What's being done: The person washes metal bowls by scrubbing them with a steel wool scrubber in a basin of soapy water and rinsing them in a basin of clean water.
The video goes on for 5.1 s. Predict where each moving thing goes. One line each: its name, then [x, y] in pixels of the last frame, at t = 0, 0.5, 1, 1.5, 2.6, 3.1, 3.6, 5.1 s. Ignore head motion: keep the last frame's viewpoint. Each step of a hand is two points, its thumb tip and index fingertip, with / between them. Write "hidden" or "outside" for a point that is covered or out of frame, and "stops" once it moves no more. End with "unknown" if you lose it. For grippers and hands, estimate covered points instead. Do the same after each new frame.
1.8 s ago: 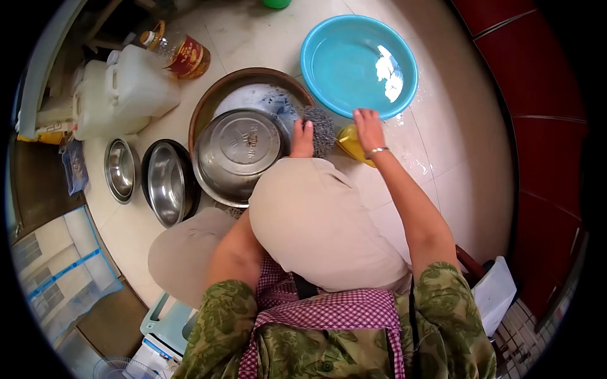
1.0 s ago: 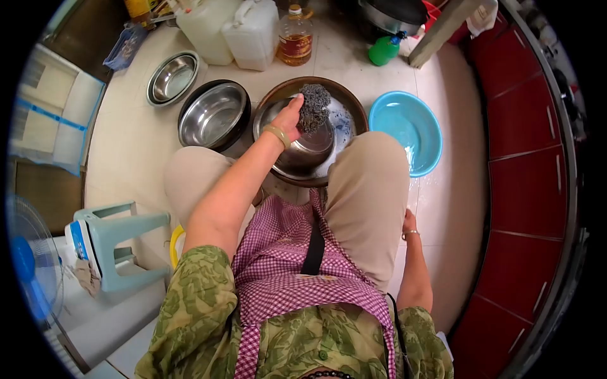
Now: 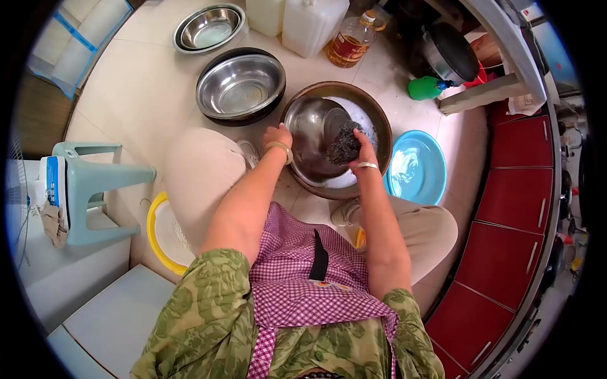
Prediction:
large stainless steel bowl: [319, 138] [342, 141] [351, 144] [347, 146] [357, 144] [355, 151] [355, 149] [342, 138]
steel wool scrubber: [345, 144] [352, 122] [349, 107] [353, 107] [354, 134] [379, 125] [383, 130] [367, 124]
left hand: [282, 123]/[273, 130] [328, 115]/[336, 123] [339, 125]/[340, 136] [335, 120]/[334, 141] [347, 120]/[341, 134] [350, 127]/[338, 143] [349, 127]/[332, 141] [328, 120]/[321, 133]
right hand: [355, 130]/[348, 129] [357, 129]/[362, 112] [350, 108]/[354, 99] [353, 117]/[355, 105] [353, 142]/[359, 130] [374, 129]/[379, 122] [384, 131]/[386, 127] [365, 127]/[371, 118]

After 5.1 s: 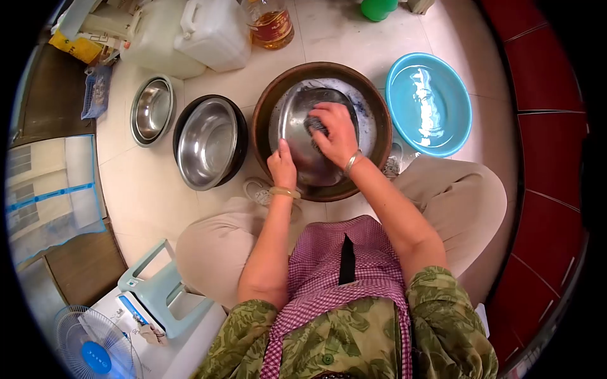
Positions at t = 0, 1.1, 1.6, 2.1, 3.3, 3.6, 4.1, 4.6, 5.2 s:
large stainless steel bowl: [316, 135] [328, 136] [327, 136] [333, 143] [332, 142] [336, 133] [336, 136] [336, 135] [328, 135]
steel wool scrubber: [316, 125] [324, 87] [316, 105] [331, 126] [333, 104] [317, 125] [315, 124] [333, 92] [312, 94]
left hand: [283, 140]/[289, 152] [291, 136]/[295, 148] [294, 134]/[300, 146] [308, 145]/[311, 157] [303, 152]/[307, 159] [303, 112]/[305, 129] [294, 123]/[297, 141] [294, 135]/[301, 151] [291, 134]/[300, 148]
right hand: [317, 129]/[315, 115] [323, 89]/[320, 78] [319, 110]/[313, 101] [337, 131]/[328, 119] [331, 104]/[333, 92] [320, 135]/[318, 115] [317, 128]/[314, 115] [330, 93]/[330, 83] [315, 97]/[312, 86]

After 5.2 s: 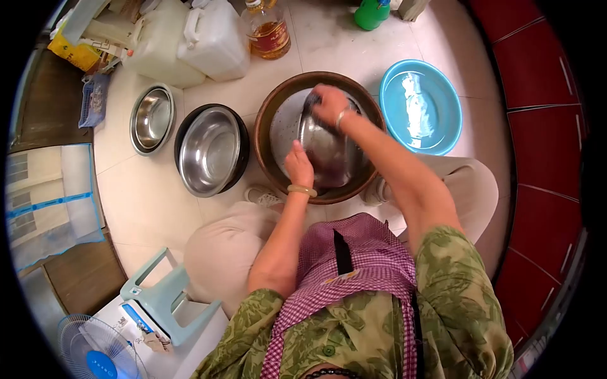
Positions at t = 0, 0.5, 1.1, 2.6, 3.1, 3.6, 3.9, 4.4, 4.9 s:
large stainless steel bowl: [329, 140] [329, 134] [313, 142] [311, 141] [311, 139] [320, 146] [330, 154] [330, 146] [335, 152]
steel wool scrubber: [314, 102] [313, 148] [319, 111] [338, 151] [301, 139] [288, 137] [310, 158] [311, 156] [325, 161]
yellow dish soap bottle: [406, 214] [406, 214] [406, 214] [406, 214] hidden hidden hidden [424, 206] [430, 193]
left hand: [295, 140]/[303, 153] [296, 118]/[300, 132] [278, 147]/[284, 152] [273, 144]/[282, 149] [277, 142]/[291, 147] [294, 137]/[287, 132] [301, 144]/[298, 137] [305, 142]/[309, 138] [322, 149]/[319, 141]
right hand: [317, 105]/[313, 94] [319, 154]/[308, 141] [318, 113]/[319, 100] [335, 152]/[339, 142] [307, 143]/[298, 129] [291, 146]/[285, 126] [481, 91]/[472, 70] [426, 216]/[431, 209] [436, 199]/[440, 195]

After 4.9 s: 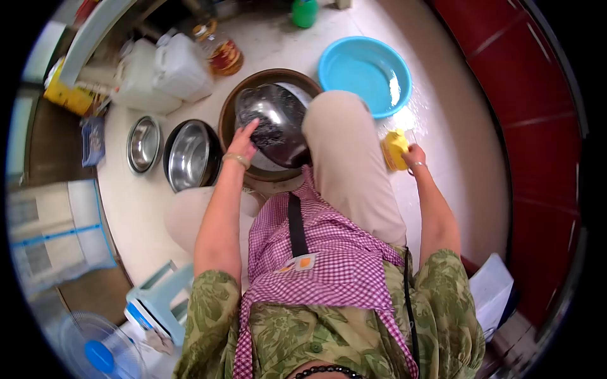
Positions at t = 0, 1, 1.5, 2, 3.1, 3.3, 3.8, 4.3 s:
steel wool scrubber: [265, 133] [249, 119] [250, 99] [243, 110] [257, 107] [257, 100] [281, 88] [274, 89]
yellow dish soap bottle: [396, 151] hidden hidden [343, 162] hidden hidden hidden hidden
left hand: [256, 121]/[259, 118] [240, 128]/[259, 126] [235, 118]/[256, 120] [274, 131]/[274, 128] [242, 117]/[250, 128] [241, 118]/[252, 128] [251, 123]/[262, 136] [242, 118]/[254, 135]
right hand: [403, 154]/[407, 150] [255, 125]/[243, 113] [254, 106]/[247, 95] [249, 111]/[238, 106] [259, 110]/[255, 98] [259, 107]/[254, 96] [278, 83]/[280, 78] [269, 85]/[271, 79]

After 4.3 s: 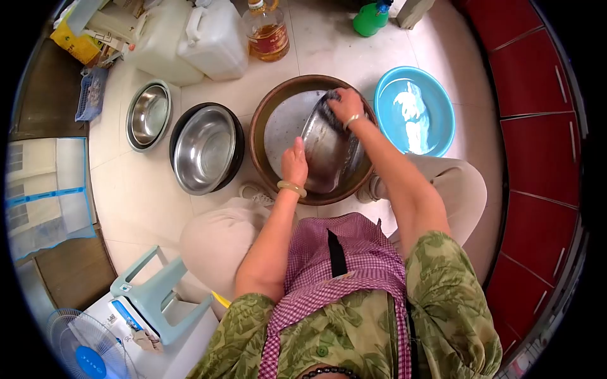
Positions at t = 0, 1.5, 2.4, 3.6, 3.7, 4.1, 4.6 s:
large stainless steel bowl: [328, 144] [328, 142] [324, 138] [327, 142] [321, 140] [320, 143] [313, 141]
steel wool scrubber: [333, 107] [310, 141] [307, 136] [321, 106] [306, 135] [314, 107] [298, 110]
left hand: [299, 137]/[301, 156] [293, 131]/[297, 147] [289, 142]/[295, 160] [303, 144]/[307, 157] [288, 130]/[299, 145] [290, 138]/[294, 155] [288, 142]/[292, 154]
right hand: [331, 102]/[332, 93] [315, 145]/[308, 131] [310, 140]/[303, 129] [317, 106]/[318, 94] [309, 142]/[301, 128] [311, 107]/[309, 94] [299, 113]/[298, 101]

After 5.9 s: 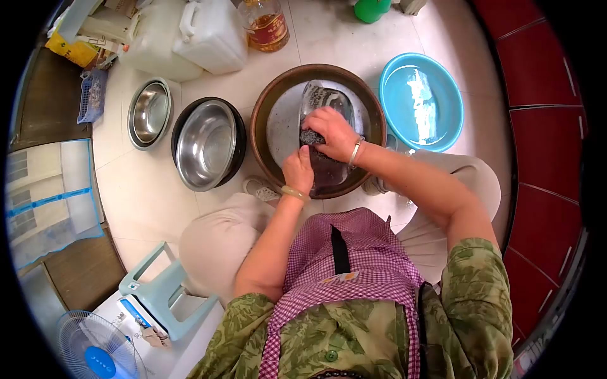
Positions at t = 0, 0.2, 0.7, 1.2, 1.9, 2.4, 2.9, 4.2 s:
large stainless steel bowl: [326, 135] [330, 137] [324, 136] [334, 137] [327, 132] [328, 135] [327, 132] [298, 149]
steel wool scrubber: [311, 136] [322, 96] [316, 100] [338, 100] [307, 131] [323, 95] [324, 91] [289, 132]
left hand: [306, 146]/[307, 158] [310, 146]/[308, 158] [308, 144]/[306, 153] [307, 144]/[310, 155] [295, 133]/[299, 150] [304, 139]/[307, 152] [300, 141]/[299, 154] [257, 156]/[270, 158]
right hand: [315, 139]/[308, 126] [316, 94]/[319, 82] [312, 99]/[313, 86] [334, 95]/[340, 85] [312, 139]/[304, 123] [323, 89]/[325, 81] [323, 84]/[329, 76] [288, 135]/[287, 120]

